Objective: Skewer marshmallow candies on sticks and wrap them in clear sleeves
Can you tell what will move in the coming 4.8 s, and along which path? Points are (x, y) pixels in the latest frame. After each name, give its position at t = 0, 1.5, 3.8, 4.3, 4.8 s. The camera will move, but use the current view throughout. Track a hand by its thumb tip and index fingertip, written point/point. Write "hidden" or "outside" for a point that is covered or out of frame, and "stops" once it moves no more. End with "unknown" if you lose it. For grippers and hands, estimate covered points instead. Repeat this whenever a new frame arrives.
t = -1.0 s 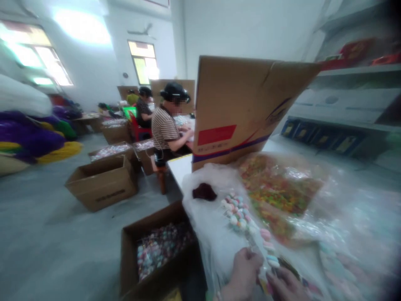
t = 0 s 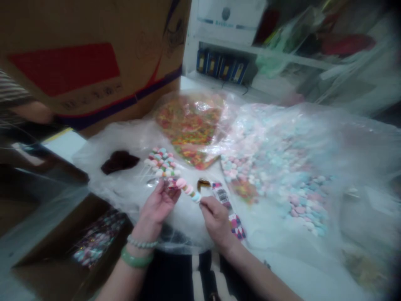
marshmallow skewer with pink tip: (189, 191) (186, 195) (163, 203) (171, 202) (181, 200)
clear printed candy sleeve: (169, 182) (167, 186) (157, 197) (164, 195) (176, 195)
left hand: (163, 181)/(168, 181) (171, 184)/(176, 183) (156, 194)/(166, 191) (164, 187)/(169, 196) (174, 185)/(177, 191)
right hand: (204, 205)/(197, 205) (198, 212)/(199, 213) unknown

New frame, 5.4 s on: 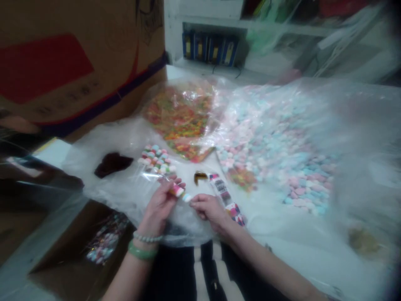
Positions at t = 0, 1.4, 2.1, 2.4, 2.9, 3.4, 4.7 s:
clear printed candy sleeve: (165, 183) (171, 183) (174, 182) (177, 184) (177, 185) (179, 185) (173, 182)
left hand: (174, 181)/(174, 178) (167, 179)/(177, 175) (175, 179)/(183, 183) (180, 180)/(188, 184) (181, 180)/(184, 184) (181, 179)/(187, 185) (174, 178)/(183, 180)

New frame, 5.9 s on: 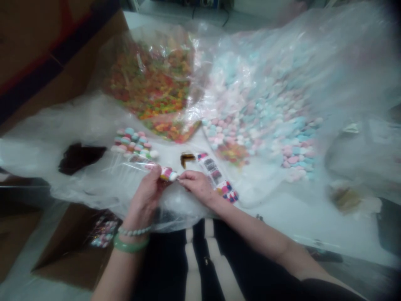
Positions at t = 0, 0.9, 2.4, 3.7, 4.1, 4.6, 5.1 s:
marshmallow skewer with pink tip: (165, 174) (161, 175) (160, 184) (160, 180) (162, 179) (161, 177) (161, 181)
clear printed candy sleeve: (157, 171) (155, 171) (156, 181) (154, 178) (158, 176) (158, 175) (159, 179)
left hand: (160, 165)/(167, 170) (151, 161)/(159, 166) (150, 167)/(159, 170) (152, 169)/(155, 172) (151, 168)/(159, 170) (163, 172)/(169, 174) (154, 169)/(153, 172)
right hand: (180, 183)/(179, 184) (181, 189)/(181, 193) (180, 201)/(181, 201) (183, 192)/(181, 196) (179, 192)/(180, 194) (180, 191)/(178, 194) (182, 194)/(184, 191)

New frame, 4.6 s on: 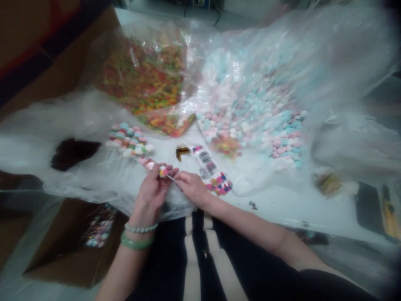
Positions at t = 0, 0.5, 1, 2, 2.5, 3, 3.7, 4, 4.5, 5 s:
marshmallow skewer with pink tip: (157, 168) (157, 171) (155, 173) (153, 172) (160, 168) (163, 160) (149, 166) (153, 167) (169, 161) (157, 157)
clear printed candy sleeve: (154, 166) (155, 171) (154, 172) (151, 172) (158, 168) (163, 160) (149, 166) (153, 167) (169, 161) (157, 157)
left hand: (159, 164)/(165, 166) (150, 161)/(149, 164) (147, 160)/(150, 164) (146, 160)/(147, 162) (149, 157)/(160, 160) (176, 164)/(174, 165) (168, 170)/(168, 173) (175, 170)/(177, 168) (178, 173)/(178, 181) (159, 168)/(157, 174)
right hand: (175, 181)/(174, 184) (178, 183)/(180, 181) (175, 184)/(177, 183) (176, 182)/(178, 182) (176, 180)/(178, 180) (179, 175)/(178, 177) (175, 184)/(171, 185) (172, 180)/(169, 184) (170, 173)/(171, 163) (179, 148)/(181, 152)

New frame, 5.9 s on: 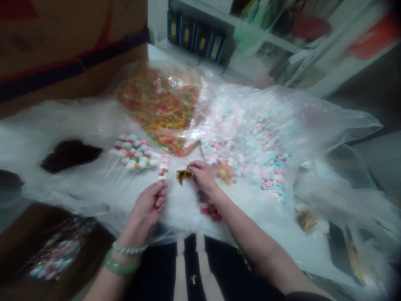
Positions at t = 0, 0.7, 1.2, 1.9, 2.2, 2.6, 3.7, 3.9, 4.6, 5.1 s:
marshmallow skewer with pink tip: (164, 167) (167, 165) (174, 168) (184, 176) (186, 174) (187, 175) (165, 212) (153, 209) hidden hidden
clear printed candy sleeve: (164, 167) (167, 165) (174, 168) (184, 176) (186, 174) (187, 175) (165, 212) (153, 209) hidden hidden
gold twist tie: hidden (188, 171) (182, 181) (175, 186) (176, 187) (181, 189) hidden hidden hidden hidden
clear printed candy sleeve: hidden hidden hidden hidden hidden hidden hidden (208, 192) (206, 189) (218, 185)
left hand: (166, 184)/(164, 187) (168, 182)/(169, 184) (176, 185)/(173, 188) (182, 191)/(177, 196) (183, 188)/(179, 194) (184, 187)/(179, 194) (158, 187)/(168, 201) (158, 218)/(160, 201) unknown
right hand: (191, 168)/(187, 170) (191, 169)/(189, 172) (186, 186)/(184, 190) (181, 191)/(173, 187) (184, 191)/(173, 186) (182, 191)/(182, 185) (165, 196)/(168, 200) (159, 201)/(163, 209) (216, 195)/(216, 190) (224, 190)/(220, 191)

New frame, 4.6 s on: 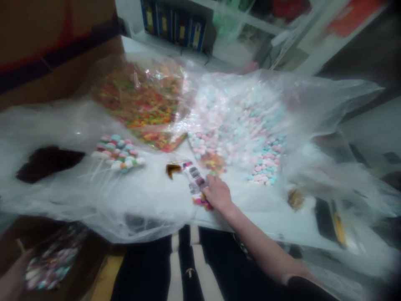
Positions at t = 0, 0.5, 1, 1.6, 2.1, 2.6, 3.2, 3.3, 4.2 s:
clear printed candy sleeve: (197, 181) (207, 176) (156, 182) (138, 187) (117, 191) (74, 209) (72, 202) (75, 198) (113, 180)
white marshmallow skewer with green and orange gummies: hidden hidden hidden hidden (127, 166) (127, 166) (145, 168) (141, 184) (159, 190)
right hand: (208, 186)/(208, 181) (213, 180)/(210, 182) (169, 191)/(171, 185) (152, 190)/(157, 190) (136, 190)/(144, 198) unknown

